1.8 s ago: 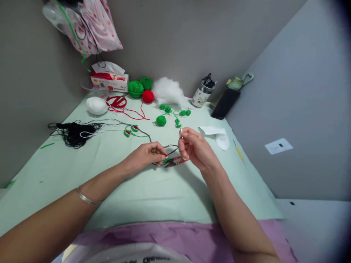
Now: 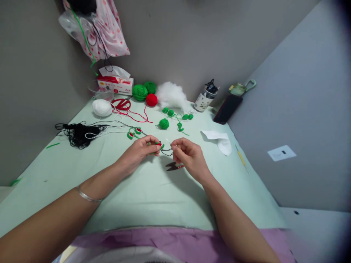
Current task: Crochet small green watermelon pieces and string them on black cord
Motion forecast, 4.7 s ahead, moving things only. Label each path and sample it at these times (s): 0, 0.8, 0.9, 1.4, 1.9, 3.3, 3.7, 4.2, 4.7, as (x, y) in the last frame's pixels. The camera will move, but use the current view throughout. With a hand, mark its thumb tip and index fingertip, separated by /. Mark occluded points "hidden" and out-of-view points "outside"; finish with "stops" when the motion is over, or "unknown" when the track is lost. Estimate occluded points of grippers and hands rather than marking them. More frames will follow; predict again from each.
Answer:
small crocheted watermelon slice: (161, 145) (166, 155) (166, 155) (161, 145) (161, 146) (169, 155) (166, 151) stops
metal sewing needle: (168, 142) (168, 142) (168, 142) (169, 153) (168, 156) (184, 134) (202, 132) (191, 135) (177, 139)
black yarn strand: (167, 153) (189, 145) (189, 145) (167, 151) (167, 151) (177, 151) (186, 147) (180, 149) (175, 149)
left hand: (163, 147)/(160, 146) (168, 155)/(167, 153) (168, 154)/(166, 153) (164, 147)/(160, 145) (162, 148)/(160, 146) (170, 155)/(170, 153) (167, 152)/(165, 150) (165, 146)/(165, 144) (168, 148)/(166, 152)
right hand: (172, 147)/(171, 147) (169, 150)/(166, 152) (170, 149)/(166, 151) (174, 153)/(167, 138) (174, 157)/(166, 141) (186, 136)/(189, 142) (204, 128)/(208, 135) (188, 138)/(183, 133) (173, 147)/(172, 150)

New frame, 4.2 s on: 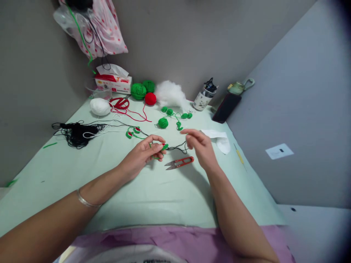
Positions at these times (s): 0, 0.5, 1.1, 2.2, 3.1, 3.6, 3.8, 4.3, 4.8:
metal sewing needle: (190, 134) (176, 138) (170, 144) (173, 148) (170, 147) hidden hidden hidden (168, 148)
black yarn strand: (179, 148) (174, 148) (168, 149) (173, 149) (183, 147) (189, 145) (188, 145) (183, 156) (166, 156)
left hand: (164, 145)/(164, 143) (167, 147)/(165, 151) (164, 143)/(160, 148) (166, 149)/(165, 153) (166, 146)/(163, 147) (168, 151)/(163, 153) (164, 151)/(160, 152) (162, 147)/(157, 148) (163, 147)/(159, 148)
right hand: (187, 137)/(182, 132) (172, 146)/(171, 149) (177, 145)/(172, 146) (175, 147)/(174, 149) (173, 147)/(171, 149) (172, 152)/(164, 152) (167, 155)/(160, 156) (217, 153)/(211, 161) (173, 150)/(169, 152)

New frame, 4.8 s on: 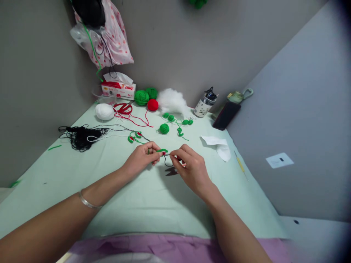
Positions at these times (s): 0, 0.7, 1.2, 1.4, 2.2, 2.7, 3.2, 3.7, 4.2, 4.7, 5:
small crocheted watermelon slice: (163, 152) (163, 153) (163, 154) (164, 155) (172, 164) (173, 162) (170, 158) (168, 155) (165, 150) (165, 152) (167, 157)
metal sewing needle: (168, 154) (168, 155) (167, 156) (169, 156) (177, 155) hidden hidden hidden (172, 149) (171, 152) (170, 155)
black yarn strand: (167, 162) (167, 163) (166, 164) (166, 164) (166, 170) (184, 154) (179, 158) (165, 167) (171, 157) (170, 157) (170, 161)
left hand: (164, 153)/(160, 154) (166, 154)/(160, 156) (163, 157)/(162, 158) (163, 157)/(164, 159) (170, 163)/(171, 163) (169, 162)/(169, 160) (168, 158)/(167, 158) (165, 156)/(166, 156) (163, 151)/(160, 154) (164, 154)/(161, 156) (165, 157)/(163, 161)
right hand: (173, 156)/(169, 158) (173, 157)/(170, 161) (172, 158)/(169, 163) (170, 156)/(167, 157) (181, 144)/(181, 149) (195, 135)/(200, 142) (182, 146)/(181, 152) (172, 152)/(174, 159) (178, 150)/(175, 151) (181, 153)/(174, 156) (179, 155)/(173, 159)

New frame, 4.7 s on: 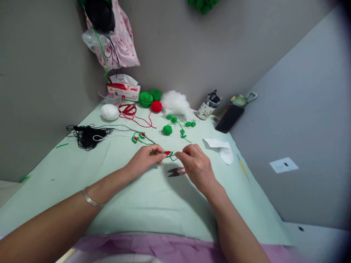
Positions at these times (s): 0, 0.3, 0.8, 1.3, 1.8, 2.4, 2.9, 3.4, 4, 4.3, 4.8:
small crocheted watermelon slice: (168, 153) (170, 158) (171, 157) (171, 156) (170, 152) (166, 155) (168, 154) (166, 150) (161, 145) (162, 147) (162, 149)
black yarn strand: (173, 159) (173, 162) (173, 164) (176, 163) (174, 157) (191, 153) (190, 153) (190, 153) (167, 163) (168, 165) (170, 157)
left hand: (167, 155)/(164, 157) (168, 158)/(166, 161) (168, 158)/(170, 158) (169, 157)/(169, 158) (168, 154)/(165, 155) (168, 159)/(165, 160) (169, 159)/(167, 159) (169, 152)/(169, 159) (163, 148)/(161, 151) stops
right hand: (184, 155)/(177, 157) (182, 157)/(176, 161) (175, 159)/(177, 161) (177, 157)/(176, 159) (181, 152)/(175, 149) (174, 160)/(164, 159) (175, 162)/(164, 161) (170, 165)/(162, 164) (174, 165)/(174, 169) (177, 176)/(177, 178) (175, 156)/(171, 157)

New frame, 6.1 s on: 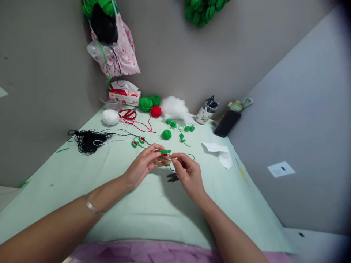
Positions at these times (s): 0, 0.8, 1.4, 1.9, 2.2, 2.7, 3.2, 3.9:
small crocheted watermelon slice: (166, 154) (166, 156) (168, 159) (168, 160) (163, 159) (165, 162) (165, 158) (167, 158)
black yarn strand: (172, 167) (171, 166) (190, 156) (190, 157) (190, 157) (173, 164) (171, 156) (172, 160)
left hand: (163, 151)/(165, 152) (167, 159)/(164, 157) (168, 159)/(166, 158) (168, 159)/(166, 160) (168, 161)/(164, 161) (167, 163)/(162, 162) (167, 157)/(162, 157) (167, 157)/(166, 159)
right hand: (173, 159)/(170, 161) (171, 158)/(168, 159) (172, 157)/(168, 160) (173, 158)/(169, 154) (171, 162)/(165, 162) (181, 155)/(181, 160) (178, 158)/(175, 159) (179, 158)/(173, 161)

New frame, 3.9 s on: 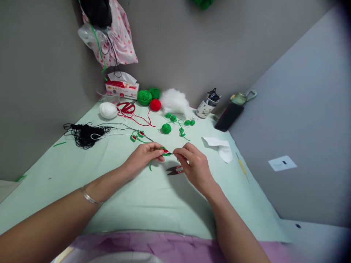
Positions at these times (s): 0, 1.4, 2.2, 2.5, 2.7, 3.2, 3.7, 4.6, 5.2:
small crocheted watermelon slice: (166, 152) (166, 154) (165, 154) (165, 154) (164, 152) (162, 146) stops
orange thread snips: (175, 170) (175, 170) (175, 170) (175, 170) (175, 170) (178, 169) (173, 151) stops
metal sewing needle: (172, 153) hidden hidden (165, 179) (155, 188) (157, 182) stops
black yarn strand: (171, 154) (189, 151) (183, 155) (166, 165) (164, 163) (161, 162) stops
left hand: (166, 151)/(165, 152) (168, 154)/(164, 154) (166, 159)/(161, 156) (166, 153)/(160, 152) (165, 151)/(160, 150) (163, 148)/(158, 146) (163, 147)/(159, 147) stops
right hand: (178, 152)/(173, 155) (172, 157)/(166, 154) (166, 165)/(161, 167) (166, 180)/(171, 185) (162, 185)/(160, 188) (185, 169)/(183, 170) (179, 151)/(172, 149) (174, 156)/(171, 150) (172, 156)/(170, 150)

